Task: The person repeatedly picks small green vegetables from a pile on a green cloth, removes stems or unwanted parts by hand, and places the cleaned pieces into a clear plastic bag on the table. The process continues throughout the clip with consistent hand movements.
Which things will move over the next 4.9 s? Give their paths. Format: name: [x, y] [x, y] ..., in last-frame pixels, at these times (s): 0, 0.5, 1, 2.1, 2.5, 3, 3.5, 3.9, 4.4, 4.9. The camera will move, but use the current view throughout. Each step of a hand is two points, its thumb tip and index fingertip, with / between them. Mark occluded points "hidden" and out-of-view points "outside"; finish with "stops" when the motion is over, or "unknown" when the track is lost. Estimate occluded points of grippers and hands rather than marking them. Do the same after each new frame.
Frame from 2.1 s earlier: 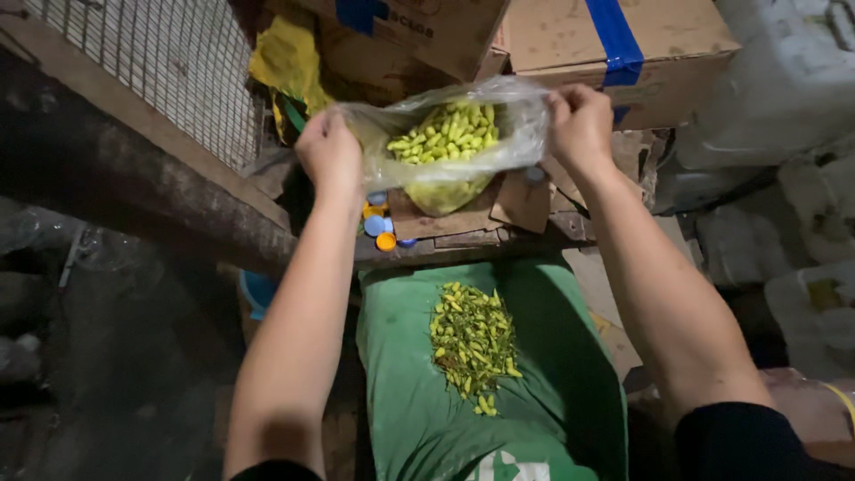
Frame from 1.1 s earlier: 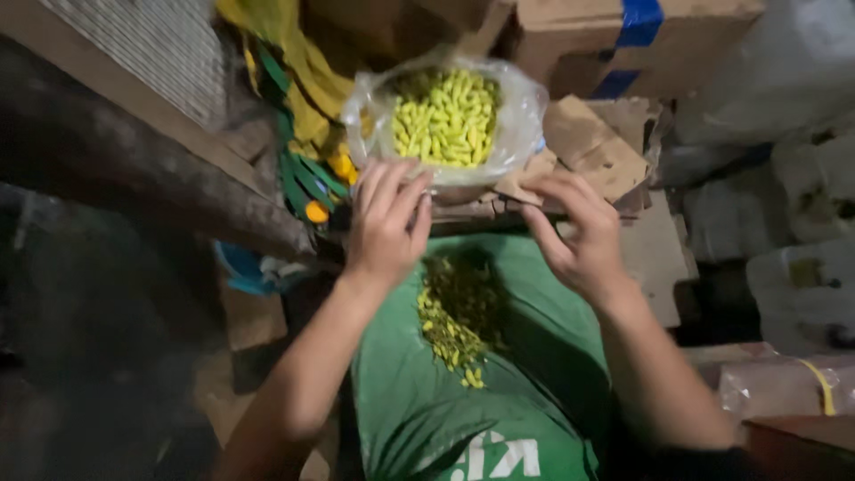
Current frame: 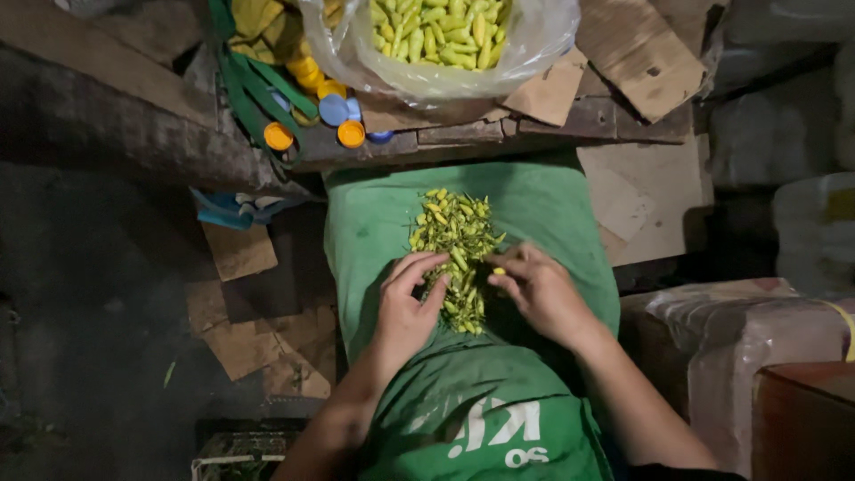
handful of green chilies: [498, 271] [477, 286] [474, 287] [439, 291] [451, 291] [429, 284] [426, 287] [440, 281] [437, 288] [421, 275]
left hand: [446, 278]/[445, 255] [476, 290]/[476, 280] [465, 293]/[470, 283] [442, 279]/[446, 264] [466, 300]/[468, 283] [422, 273]/[432, 260] [422, 274]/[430, 262] [461, 290]/[458, 270] [464, 294]/[466, 281] [409, 261]/[424, 254]
right hand: [498, 283]/[488, 258] [482, 294]/[485, 277] [484, 290]/[482, 283] [481, 299]/[476, 282] [479, 297]/[476, 291] [466, 279]/[459, 256] [481, 294]/[473, 271] [475, 287]/[474, 283] [486, 280]/[482, 281] [445, 301]/[442, 282]

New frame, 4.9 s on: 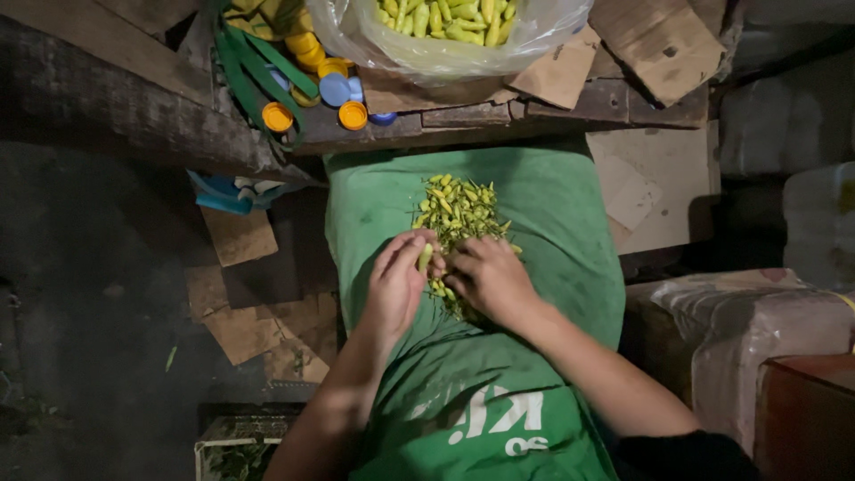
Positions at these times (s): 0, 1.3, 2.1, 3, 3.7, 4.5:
handful of green chilies: [426, 257] [444, 271] [444, 279] [428, 280] [442, 265] [437, 258]
left hand: [414, 242]/[430, 235] [463, 270]/[470, 258] [450, 264]/[462, 259] [429, 259]/[440, 257] [466, 269]/[468, 252] [444, 258]/[451, 242]
right hand: [450, 283]/[448, 264] [476, 275]/[473, 265] [506, 270]/[494, 260] [497, 258]/[489, 246] [497, 266]/[490, 246] [504, 264]/[493, 245]

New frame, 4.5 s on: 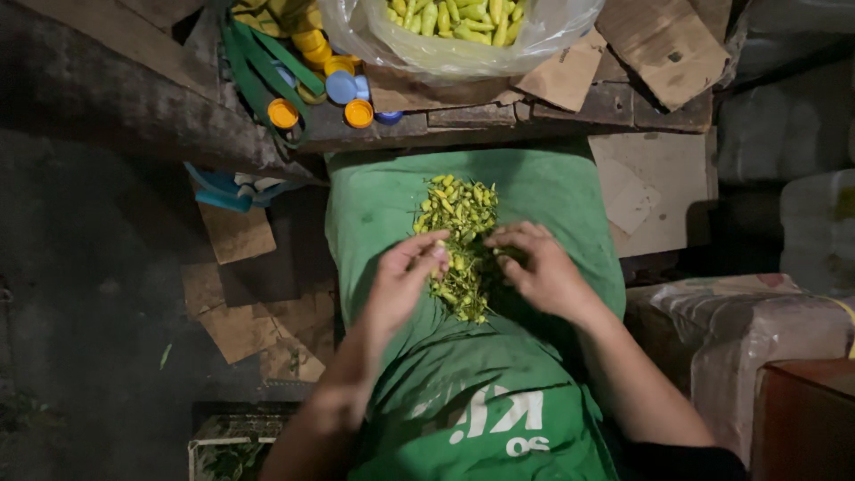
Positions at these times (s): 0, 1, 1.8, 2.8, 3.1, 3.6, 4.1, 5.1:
handful of green chilies: [436, 255] [429, 271] [416, 276] [434, 282] stops
small green chili: hidden hidden [452, 290] [467, 263] [457, 257] hidden hidden hidden
left hand: [442, 256]/[450, 239] [459, 275]/[460, 266] [420, 255]/[430, 240] [455, 263]/[464, 260] [445, 259]/[454, 256] [453, 266]/[458, 259] [449, 261]/[460, 258] [436, 258]/[446, 253]
right hand: [502, 262]/[492, 243] [477, 268]/[473, 265] [455, 300]/[453, 284] [478, 267]/[475, 258] [484, 258]/[477, 256] [473, 267]/[466, 257] [487, 264]/[480, 251] [492, 267]/[483, 254]

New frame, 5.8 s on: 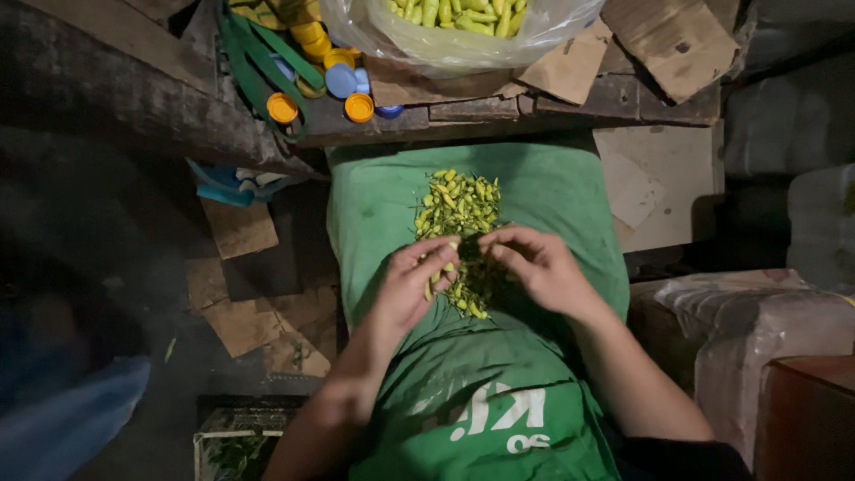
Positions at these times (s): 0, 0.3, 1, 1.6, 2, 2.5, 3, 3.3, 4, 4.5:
small green chili: hidden hidden hidden hidden hidden hidden hidden [474, 278] [460, 256] hidden
left hand: [447, 252]/[458, 240] [436, 250]/[445, 244] [440, 252]/[450, 252] [437, 252]/[448, 251] [479, 277]/[480, 259] [451, 254]/[461, 239] [438, 252]/[446, 246] [450, 259]/[456, 253] [453, 259]/[459, 251] [433, 251]/[442, 243]
right hand: [495, 253]/[484, 247] [529, 280]/[519, 265] [506, 291]/[501, 273] [499, 293]/[483, 265] [497, 264]/[492, 256] [504, 259]/[494, 242] [479, 294]/[480, 276] [483, 284]/[477, 268] [504, 267]/[491, 263] [480, 277]/[472, 259]

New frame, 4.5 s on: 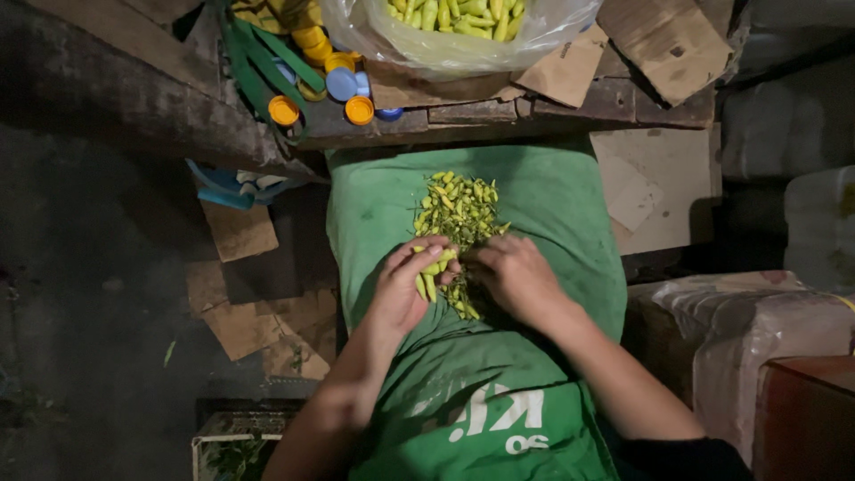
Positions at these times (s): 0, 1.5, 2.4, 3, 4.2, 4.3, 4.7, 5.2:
left hand: [435, 251]/[444, 243] [452, 258]/[455, 250] [458, 258]/[466, 248] [461, 264]/[463, 261] [431, 70]/[466, 83] [450, 169]/[465, 174] [445, 275]/[442, 247] [431, 284]/[434, 261]
right hand: [481, 277]/[473, 259] [510, 275]/[493, 260] [488, 265]/[484, 252] [488, 256]/[480, 257] [510, 271]/[507, 260] [490, 288]/[493, 259] [498, 272]/[495, 247] [495, 291]/[489, 262]

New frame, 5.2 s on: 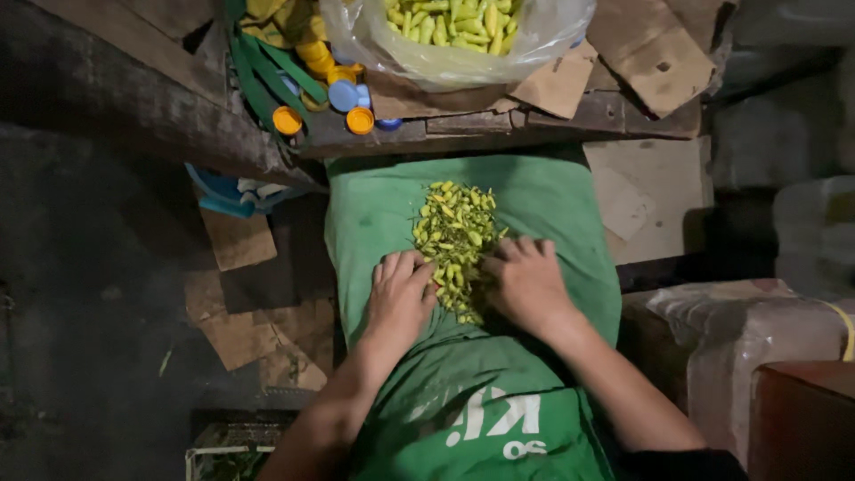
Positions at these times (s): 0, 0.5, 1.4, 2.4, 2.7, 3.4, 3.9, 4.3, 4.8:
small handful of green chilies: hidden hidden [470, 271] [443, 264] [458, 264] [443, 261] [431, 265] [447, 269] [461, 290]
small green chili: hidden hidden hidden hidden hidden hidden hidden [473, 261] [469, 286]
left hand: [429, 287]/[432, 264] [418, 274]/[425, 258] [466, 276]/[470, 263] [437, 262]/[448, 248] [461, 268]/[469, 251] [440, 257]/[447, 244] [419, 255]/[431, 244] [460, 280]/[464, 257] [463, 283]/[474, 285]
right hand: [492, 295]/[485, 266] [509, 292]/[499, 263] [484, 277]/[481, 267] [483, 269]/[476, 254] [477, 269]/[474, 264] [490, 271]/[480, 256] [472, 284]/[470, 273] [485, 267]/[484, 259] [479, 285]/[471, 278]

